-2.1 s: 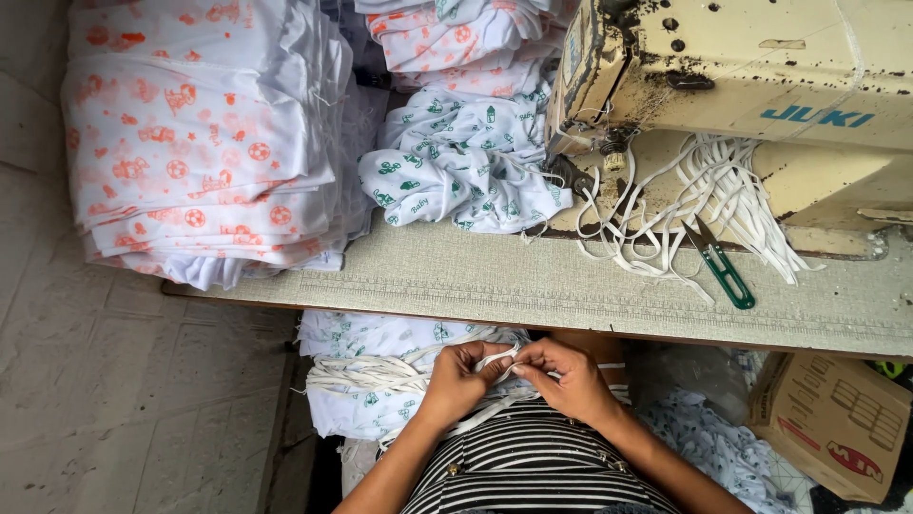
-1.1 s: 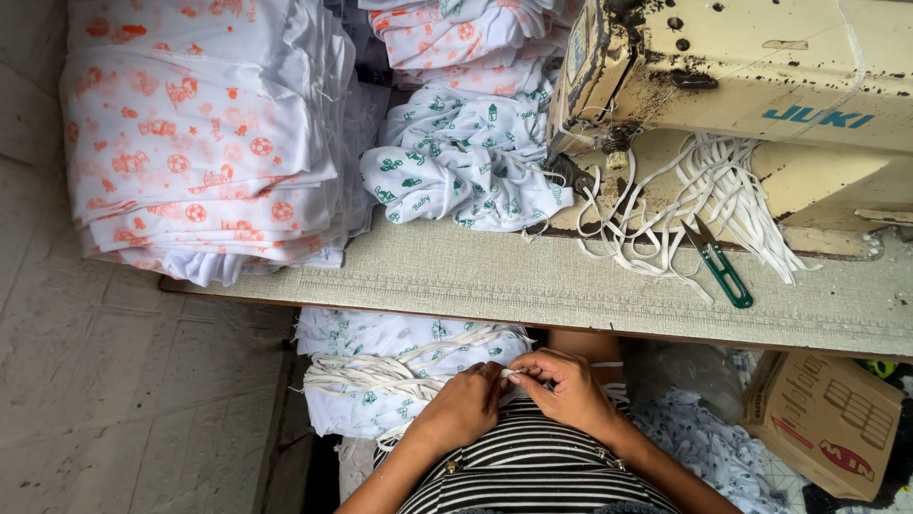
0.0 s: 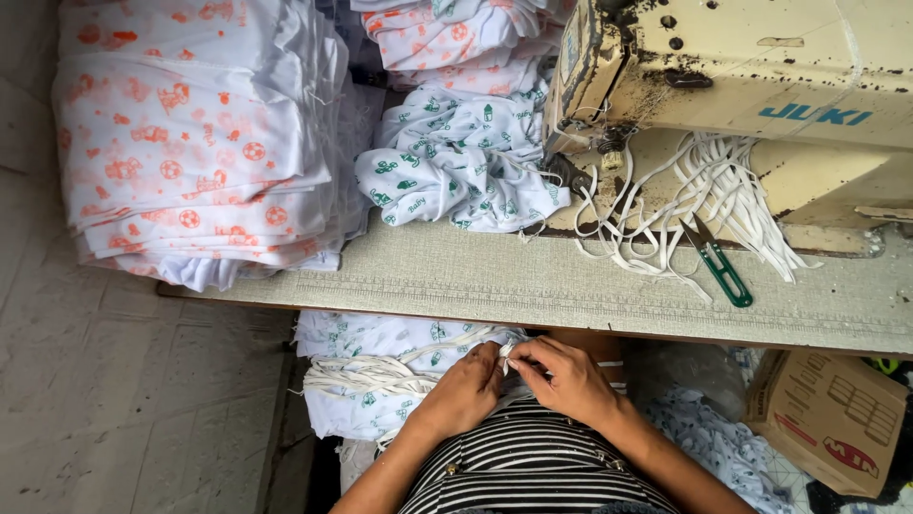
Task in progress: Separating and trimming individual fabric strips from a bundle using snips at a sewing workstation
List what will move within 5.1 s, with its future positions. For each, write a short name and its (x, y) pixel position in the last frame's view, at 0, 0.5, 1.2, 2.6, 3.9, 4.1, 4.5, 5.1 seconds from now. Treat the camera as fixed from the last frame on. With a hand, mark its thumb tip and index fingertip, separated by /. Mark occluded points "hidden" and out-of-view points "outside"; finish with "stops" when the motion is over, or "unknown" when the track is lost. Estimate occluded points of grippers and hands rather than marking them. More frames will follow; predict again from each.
left hand: (503, 364)/(501, 374) (495, 356)/(489, 347) (486, 340)/(484, 354) (460, 345)/(470, 354) (502, 361)/(495, 371) (503, 372)/(495, 379) (483, 348)/(481, 360) (484, 331)/(480, 341)
right hand: (515, 364)/(513, 357) (528, 352)/(526, 346) (528, 351)/(523, 346) (499, 334)/(524, 357) (510, 367)/(504, 359) (509, 367)/(505, 362) (519, 327)/(530, 338) (514, 332)/(523, 344)

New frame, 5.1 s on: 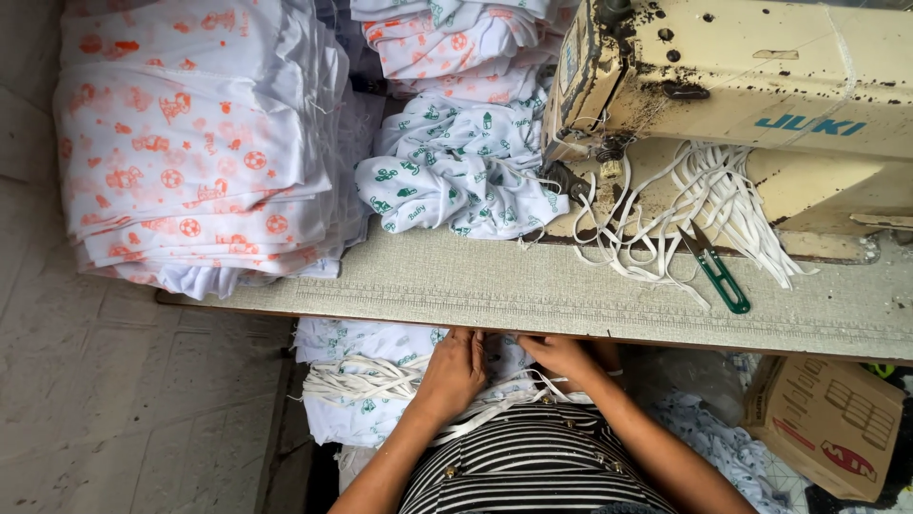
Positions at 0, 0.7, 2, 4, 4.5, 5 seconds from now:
bundle of long white fabric strips: (421, 377) (434, 377) (424, 347) (488, 268) (400, 363) (411, 349)
left hand: (482, 335)/(479, 345) (501, 361)/(490, 372) (427, 358)/(419, 362) (352, 473)/(392, 437) (297, 374)/(285, 403) (311, 348)/(305, 360)
right hand: (512, 335)/(522, 348) (516, 379)/(509, 369) (431, 355)/(408, 327) outside (549, 367)/(548, 348) (565, 362)/(566, 341)

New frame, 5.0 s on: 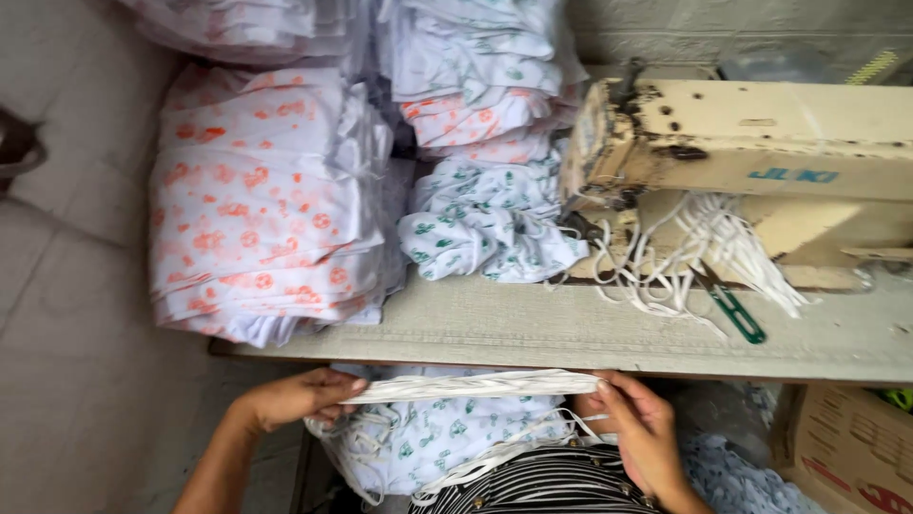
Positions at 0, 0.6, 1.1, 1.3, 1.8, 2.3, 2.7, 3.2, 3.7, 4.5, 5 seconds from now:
bundle of long white fabric strips: (456, 385) (452, 378) (443, 374) (447, 374) (510, 435) (638, 259) (641, 253) (640, 265) (644, 270) (646, 282) (575, 324)
green-handled thread snips: (732, 307) (732, 307) (732, 307) (732, 307) (732, 307) (726, 288) hidden hidden hidden hidden (684, 304)
left hand: (363, 388)/(355, 400) (352, 372)/(328, 393) (332, 375)/(338, 384) (335, 378)/(334, 381) (363, 425)/(389, 400) (628, 276)/(622, 290) (626, 277)/(619, 296) (632, 287)/(620, 305) (633, 297)/(624, 310) (640, 307)/(636, 303) (603, 280)/(628, 262)
right hand: (603, 392)/(602, 372) (605, 391)/(602, 371) (606, 389)/(603, 369) (605, 389)/(602, 370) (658, 403)/(642, 394) (712, 294)/(715, 274) (684, 318)/(664, 314) (642, 311)/(635, 320) (644, 308)/(624, 308) (635, 319)/(624, 330) (623, 329)/(637, 285)

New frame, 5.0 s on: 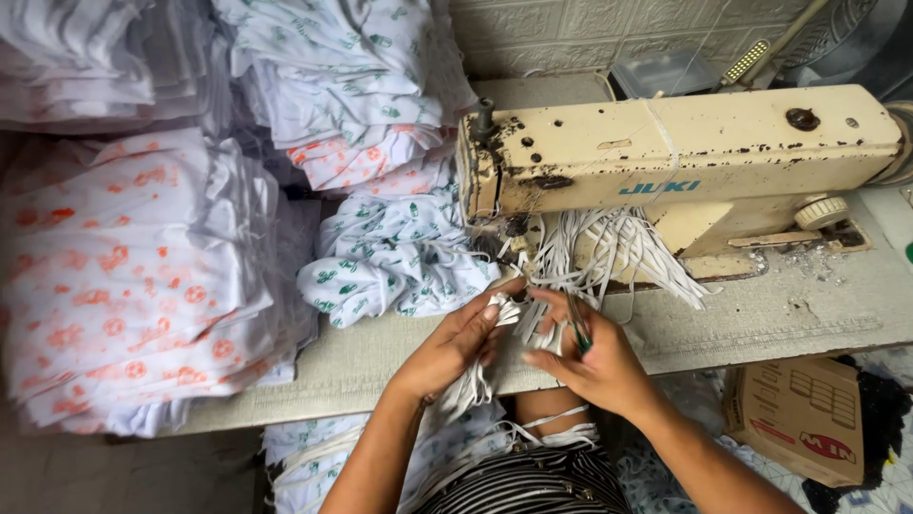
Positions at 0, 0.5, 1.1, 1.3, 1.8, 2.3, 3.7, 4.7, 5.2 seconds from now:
bundle of long white fabric strips: (478, 357) (353, 455) (467, 390) (461, 405) (391, 456) (377, 438) (508, 428) (534, 303) (535, 306)
green-handled thread snips: (578, 323) (503, 302) outside (841, 313) (581, 419) (562, 413) (722, 373) (568, 375) (557, 372)
left hand: (498, 310)/(524, 286) (418, 363)/(478, 287) (352, 481)/(401, 456) (320, 479)/(337, 496) (272, 489)/outside (266, 454)/(253, 481) (481, 432)/(495, 426) (522, 314)/(523, 320) (524, 319)/(519, 337)
right hand: (530, 352)/(538, 306) (439, 359)/(425, 317) (760, 166)/(756, 145) (708, 307)/(711, 294) (543, 419)/(542, 409) (528, 410)/(526, 399) (668, 413)/(664, 348) (566, 351)/(556, 370) (542, 341)/(539, 359)

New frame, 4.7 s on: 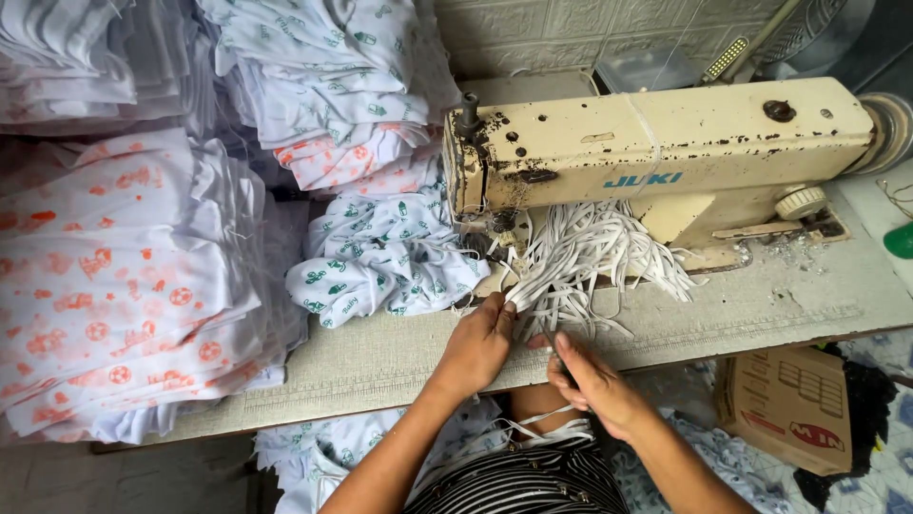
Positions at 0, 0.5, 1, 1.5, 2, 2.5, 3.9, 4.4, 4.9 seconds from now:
bundle of long white fabric strips: (525, 293) (526, 295) (523, 298) (527, 308) (526, 310) (452, 376) outside (493, 380) (355, 268)
green-handled thread snips: (561, 363) (549, 361) (551, 360) (547, 358) (543, 357) (539, 356) (151, 353) (240, 302) (367, 228)
left hand: (513, 303)/(515, 310) (516, 308)/(511, 327) (513, 311)/(508, 331) (522, 314)/(524, 335) (528, 319)/(522, 344) (484, 332)/(494, 336) outside/(239, 407) outside outside
right hand: (558, 340)/(549, 360) (534, 330)/(532, 349) (527, 328)/(523, 346) (530, 324)/(526, 338) (530, 325)/(534, 345) (532, 332)/(529, 363) (89, 436)/(90, 421) unknown

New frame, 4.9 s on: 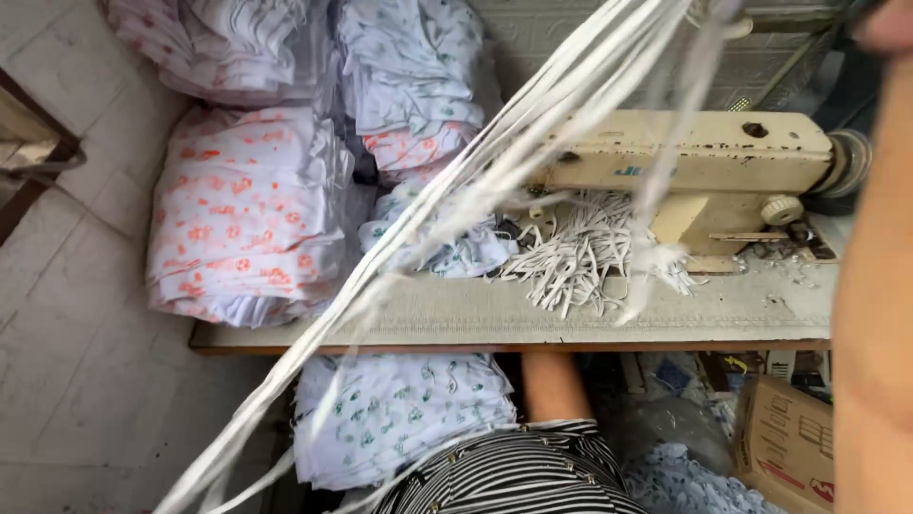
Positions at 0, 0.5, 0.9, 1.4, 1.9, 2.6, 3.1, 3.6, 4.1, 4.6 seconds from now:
bundle of long white fabric strips: (428, 207) (474, 270) (462, 240) (477, 241) (495, 251) (530, 274) (500, 262) (496, 248) (501, 236) (445, 361)
green-handled thread snips: (502, 66) (587, 15) outside outside (577, 47) (704, 62) (608, 71) (598, 41) (674, 28) (601, 365)
left hand: (260, 416)/(299, 399) (436, 269)/(412, 174) (452, 288)/(479, 281) (471, 224)/(488, 178) (531, 178)/(541, 163) (394, 248)/(422, 229) (440, 300)/(449, 208) (496, 284)/(532, 276) (473, 302)/(489, 312) (359, 375)/(365, 383)

